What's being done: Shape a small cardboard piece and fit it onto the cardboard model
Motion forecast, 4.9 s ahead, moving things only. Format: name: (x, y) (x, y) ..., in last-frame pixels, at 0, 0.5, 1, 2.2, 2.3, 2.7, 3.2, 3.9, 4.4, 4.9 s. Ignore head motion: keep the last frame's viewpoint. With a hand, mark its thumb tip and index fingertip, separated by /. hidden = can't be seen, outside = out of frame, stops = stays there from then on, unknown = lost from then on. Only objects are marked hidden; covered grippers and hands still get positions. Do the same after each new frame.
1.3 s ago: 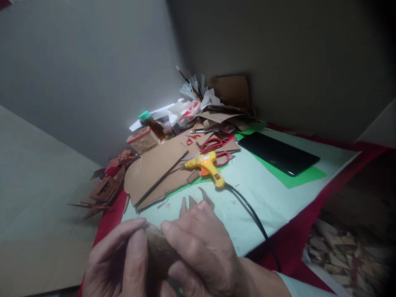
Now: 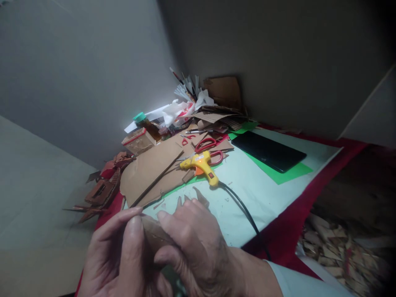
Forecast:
right hand: (161, 255)/(158, 217) (160, 257)/(160, 217) (162, 254)/(160, 217) (158, 257)/(158, 217) (157, 258)/(158, 218) (161, 255)/(159, 218) (162, 257)/(160, 219) (163, 257)/(160, 219) (162, 258)/(158, 223) (175, 236)/(156, 222)

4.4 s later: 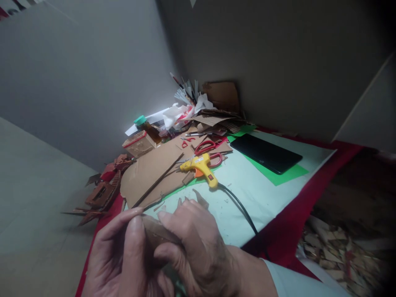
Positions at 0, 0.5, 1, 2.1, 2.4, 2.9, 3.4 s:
brown cardboard model: (155, 242) (158, 235) (159, 236) (150, 245) (144, 243) (146, 240) (148, 239)
left hand: (144, 212)/(134, 213) (143, 207)/(134, 207) (139, 205)/(136, 207) (131, 214)/(134, 213) (113, 218)/(123, 202) (113, 214)/(126, 209) (126, 219)/(127, 221)
right hand: (164, 254)/(159, 222) (176, 234)/(158, 222) (175, 233)/(174, 250) (176, 237)/(159, 231) (177, 232)/(155, 223) (175, 233)/(157, 224) unknown

